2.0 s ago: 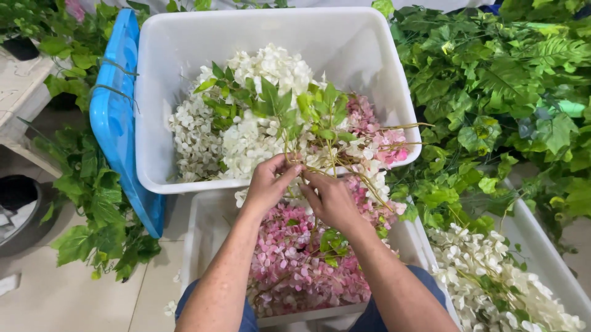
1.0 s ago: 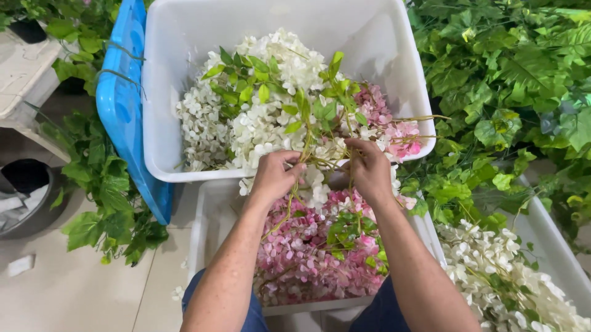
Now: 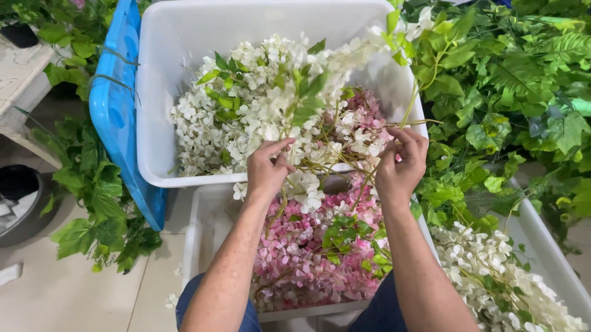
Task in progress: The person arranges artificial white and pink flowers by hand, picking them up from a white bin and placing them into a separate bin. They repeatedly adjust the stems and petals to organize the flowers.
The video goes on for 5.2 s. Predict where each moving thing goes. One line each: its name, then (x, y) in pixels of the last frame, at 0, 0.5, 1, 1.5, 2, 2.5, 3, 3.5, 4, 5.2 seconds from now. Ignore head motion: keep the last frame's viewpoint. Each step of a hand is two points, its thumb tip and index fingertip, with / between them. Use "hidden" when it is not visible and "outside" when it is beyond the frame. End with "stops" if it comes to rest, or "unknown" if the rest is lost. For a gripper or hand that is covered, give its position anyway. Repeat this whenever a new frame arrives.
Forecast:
white artificial flower sprig with green leaves: (397, 53) (361, 65) (294, 85) (364, 127) (312, 140) (345, 160) (353, 157) (345, 152) (336, 164) (328, 175)
white artificial flower sprig with green leaves: (291, 103) (277, 119) (272, 128) (272, 128) (272, 128) (272, 128) (272, 128) (272, 128) (272, 128) hidden
left hand: (282, 160)/(295, 142) (275, 154)/(271, 132) (291, 151)/(294, 139) (323, 209)/(326, 204) (300, 176)/(290, 156) (333, 213)/(340, 195) (322, 199)/(333, 185) (307, 190)/(324, 184) (307, 191)/(323, 188) (320, 191)/(320, 202)
right hand: (394, 144)/(392, 128) (366, 152)/(360, 140) (296, 200)/(289, 191) (349, 163)/(355, 155) (294, 229)/(302, 200) (364, 148)/(335, 157) (372, 169)/(399, 136) (379, 161)/(410, 126) (353, 170)/(352, 151) (363, 168)/(356, 161)

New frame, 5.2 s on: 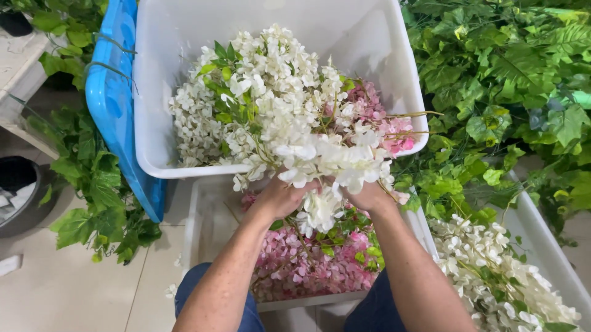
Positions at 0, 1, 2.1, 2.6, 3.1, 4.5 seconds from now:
white artificial flower sprig with green leaves: (328, 166) (335, 171) (331, 164) (332, 168) (324, 175) (316, 182)
left hand: (320, 182)/(320, 193) (316, 185)/(318, 185) (302, 165)/(306, 159) (300, 173)/(299, 167) (274, 173)/(274, 166) (285, 173)/(293, 186)
right hand: (363, 159)/(356, 152) (353, 169)/(354, 154) (371, 157)/(379, 159) (375, 160)/(386, 135) (362, 180)/(377, 172) (353, 262)/(345, 223)

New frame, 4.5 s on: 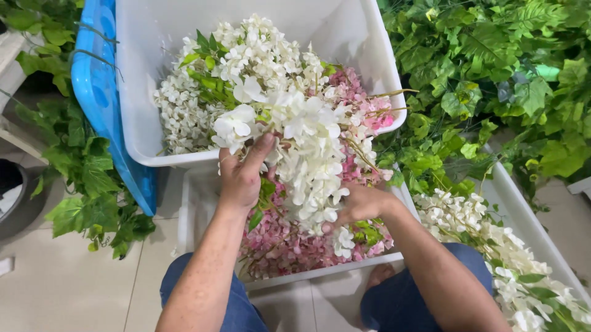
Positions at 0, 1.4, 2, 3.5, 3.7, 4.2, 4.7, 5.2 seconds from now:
white artificial flower sprig with green leaves: (300, 152) (338, 128) (366, 123) (373, 119) (388, 112) (375, 115) (371, 115) (376, 117)
left hand: (269, 137)/(278, 151) (301, 133)/(299, 120) (296, 137)/(301, 146) (340, 197)/(337, 183) (339, 189)/(346, 171) (321, 168)/(323, 120) (321, 147)/(317, 118) (308, 139)/(298, 117)
right hand: (340, 227)/(332, 194) (311, 165)/(302, 161) (345, 141)/(343, 132) (375, 133)/(355, 126) (388, 129)/(366, 122) (390, 115)/(355, 147) (381, 125)/(349, 136) (374, 143)/(360, 134)

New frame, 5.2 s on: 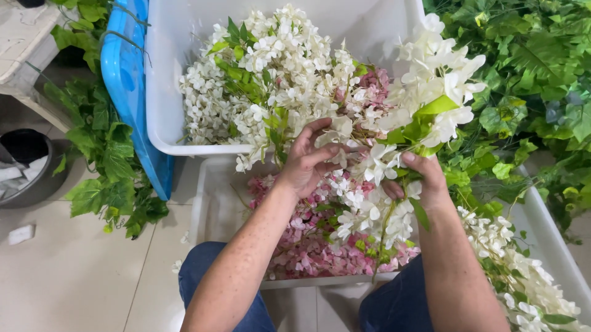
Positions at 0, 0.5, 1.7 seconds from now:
white artificial flower sprig with green leaves: (414, 134) (416, 133) (503, 145)
left hand: (337, 150)/(329, 124) (338, 149)/(330, 121) (319, 140)/(318, 132)
right hand: (408, 162)/(393, 150) (411, 159)/(400, 156) (490, 136)/(499, 156)

